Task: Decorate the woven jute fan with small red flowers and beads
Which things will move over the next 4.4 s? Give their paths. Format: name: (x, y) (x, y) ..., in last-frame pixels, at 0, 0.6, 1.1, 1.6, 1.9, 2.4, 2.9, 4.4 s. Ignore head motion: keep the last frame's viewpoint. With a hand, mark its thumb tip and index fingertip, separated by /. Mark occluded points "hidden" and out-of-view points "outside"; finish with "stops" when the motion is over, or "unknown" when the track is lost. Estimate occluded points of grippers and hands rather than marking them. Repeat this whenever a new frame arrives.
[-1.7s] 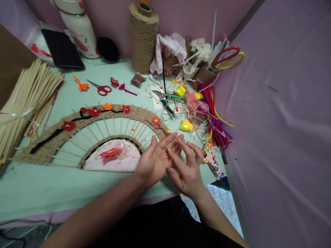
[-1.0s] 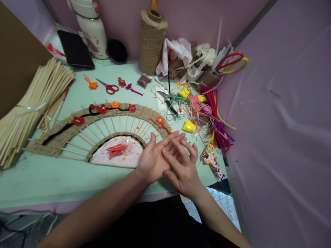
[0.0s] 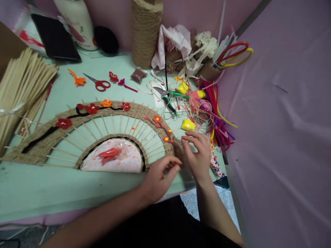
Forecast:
small bag of red beads: (111, 154) (111, 154) (111, 154) (111, 154) (111, 154) (111, 154) (111, 154) (115, 178)
left hand: (178, 165)/(181, 164) (179, 171)/(182, 173) (179, 171)/(182, 174) (180, 171)/(182, 174) (180, 171)/(182, 174) (180, 172)/(182, 175) (183, 179)/(183, 179) (118, 180)/(114, 171)
right hand: (184, 140)/(181, 139) (176, 135)/(173, 135) (177, 140)/(172, 136) (177, 140)/(173, 136) (179, 141)/(175, 134) (178, 142)/(173, 136) (190, 144)/(185, 137) (147, 187)/(139, 184)

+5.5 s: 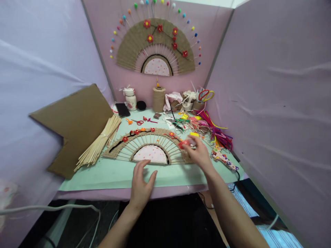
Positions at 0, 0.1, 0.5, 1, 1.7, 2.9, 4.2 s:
woven jute fan with flowers and bare stick tips: (149, 144) (149, 144) (149, 144) (149, 143) (141, 120) (159, 111) (158, 111)
small bag of red beads: (184, 144) (198, 138) (200, 139) stops
left hand: (154, 170)/(150, 162) (147, 170)/(143, 165) (136, 170)/(135, 164) (140, 156)/(139, 153) (138, 140)/(135, 133) (152, 129)/(151, 125) (152, 129)/(152, 124)
right hand: (183, 144)/(186, 136) (195, 138)/(199, 132) (189, 142)/(194, 133) (159, 167)/(158, 155) (190, 150)/(189, 144) (173, 130)/(174, 127) (166, 134)/(168, 131)

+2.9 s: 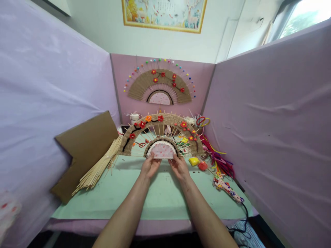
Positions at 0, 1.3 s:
right hand: (174, 154)/(175, 150) (167, 157)/(169, 154)

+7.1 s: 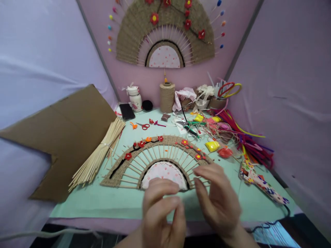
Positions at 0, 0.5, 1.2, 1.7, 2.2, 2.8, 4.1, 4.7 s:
left hand: (177, 202)/(179, 194) (190, 186)/(199, 178) (177, 165)/(179, 166) (179, 167)/(180, 164) (179, 164)/(182, 170) (225, 179)/(220, 175) (226, 195)/(226, 208) (222, 176)/(224, 179)
right hand: (195, 178)/(192, 174) (182, 174)/(178, 178) (176, 164)/(175, 169) (181, 164)/(182, 172) (186, 169)/(185, 177) (232, 168)/(233, 172) (234, 170)/(233, 174) (231, 169)/(233, 181)

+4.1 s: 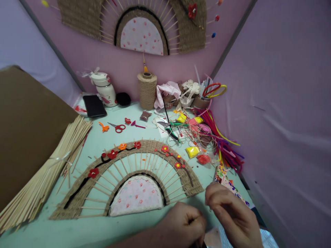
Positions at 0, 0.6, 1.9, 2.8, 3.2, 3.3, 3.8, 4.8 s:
small bag of red beads: (203, 159) (203, 159) (203, 160) (177, 181) (177, 197) (177, 202) (181, 201) (175, 108)
left hand: (201, 223)/(200, 240) (199, 205)/(201, 205) (195, 209)/(191, 220) (182, 188)/(179, 173) (182, 206)/(181, 193) (177, 196)/(180, 202) (180, 195)/(184, 199) (178, 102)/(177, 96)
right hand: (212, 204)/(211, 210) (209, 200)/(209, 214) (205, 161)/(203, 154) (188, 177)/(186, 178) (189, 198)/(184, 199) (184, 199)/(180, 196) (188, 197)/(184, 195) (196, 153)/(189, 147)

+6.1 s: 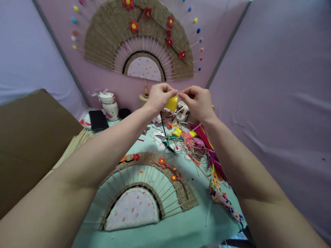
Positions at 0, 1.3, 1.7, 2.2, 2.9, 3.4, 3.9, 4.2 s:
small bag of yellow beads: (172, 103) (170, 132) stops
crumpled pale pink cloth: (157, 118) (157, 118) (157, 118) (165, 102) (165, 96) (165, 102) stops
thin white pen: hidden hidden hidden hidden hidden hidden (177, 115) (168, 113)
left hand: (176, 91)/(173, 95) (166, 134)/(166, 130) (162, 129)/(162, 125) (172, 116)/(169, 113) (166, 109)/(164, 104) (168, 114)/(167, 111) (170, 108)/(169, 107) (158, 101)/(160, 102)

